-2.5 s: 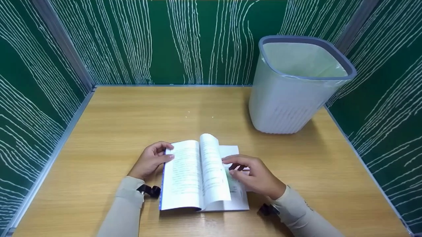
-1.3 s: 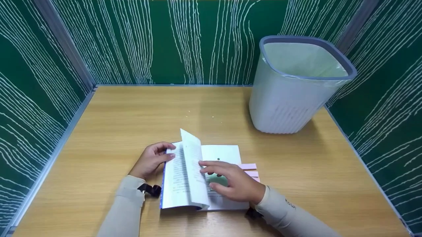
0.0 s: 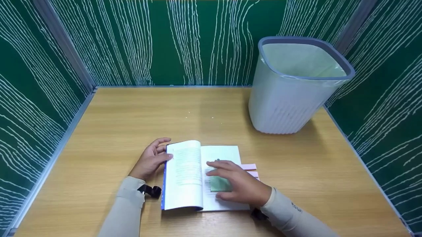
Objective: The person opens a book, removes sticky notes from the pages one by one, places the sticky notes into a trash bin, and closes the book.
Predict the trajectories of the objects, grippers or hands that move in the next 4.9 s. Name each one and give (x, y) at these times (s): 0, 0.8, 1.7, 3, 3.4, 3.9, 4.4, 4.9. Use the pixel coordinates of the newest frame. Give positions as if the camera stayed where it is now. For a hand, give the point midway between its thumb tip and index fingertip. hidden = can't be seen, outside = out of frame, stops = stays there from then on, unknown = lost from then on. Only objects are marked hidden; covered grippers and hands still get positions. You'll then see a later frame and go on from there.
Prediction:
green square sticky note: (221, 182) (222, 180) (223, 175) (226, 162) (232, 152) (243, 139) (251, 125) (260, 112)
right hand: (220, 185) (229, 184) (237, 173) (245, 164) (253, 155) (264, 141) (272, 130) (281, 117)

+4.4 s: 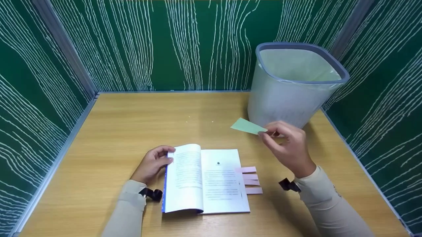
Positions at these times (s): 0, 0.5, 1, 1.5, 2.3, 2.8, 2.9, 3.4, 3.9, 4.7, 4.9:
green square sticky note: (248, 127) (256, 114) (264, 101) (273, 87) (288, 71) (298, 66) (299, 65) (301, 66) (302, 65) (301, 65) hidden
right hand: (270, 133) (278, 119) (287, 107) (295, 93) (310, 78) (317, 73) stops

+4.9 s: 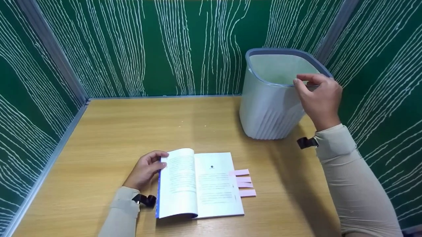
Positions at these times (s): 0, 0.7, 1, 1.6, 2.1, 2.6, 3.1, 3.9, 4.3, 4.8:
right hand: (305, 75) (290, 93) (278, 109) (263, 142) (253, 158) (248, 169) (249, 171) stops

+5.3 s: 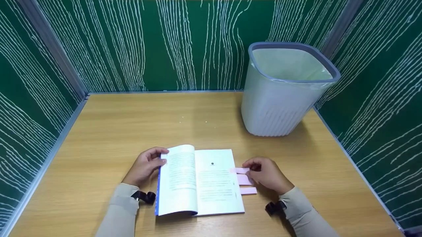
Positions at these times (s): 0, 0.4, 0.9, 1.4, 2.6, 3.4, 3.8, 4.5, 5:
pink sticky note strip: (240, 170) (240, 170) (239, 170) (238, 170) (240, 166) (241, 159) (243, 156) (258, 131) (274, 107)
right hand: (254, 169) (255, 169) (253, 167) (252, 165) (254, 159) (258, 155) (263, 152) (279, 133) (295, 112)

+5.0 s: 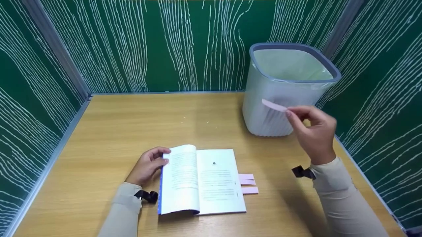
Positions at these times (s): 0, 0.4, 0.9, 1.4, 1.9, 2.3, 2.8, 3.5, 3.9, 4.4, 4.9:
pink sticky note strip: (275, 106) (283, 90) (291, 77) (299, 68) (304, 66) (304, 65) (303, 65) hidden hidden hidden hidden
right hand: (296, 110) (306, 94) (312, 80) (319, 70) (322, 67) (322, 66) (321, 66) (320, 66) (313, 74) (294, 98) (281, 116)

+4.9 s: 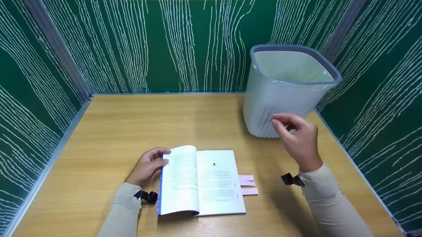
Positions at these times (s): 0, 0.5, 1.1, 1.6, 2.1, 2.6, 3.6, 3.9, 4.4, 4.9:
right hand: (281, 118) (270, 137) (254, 166) (251, 174) (250, 171) (240, 174) (206, 203) (207, 204) (219, 191) (224, 187)

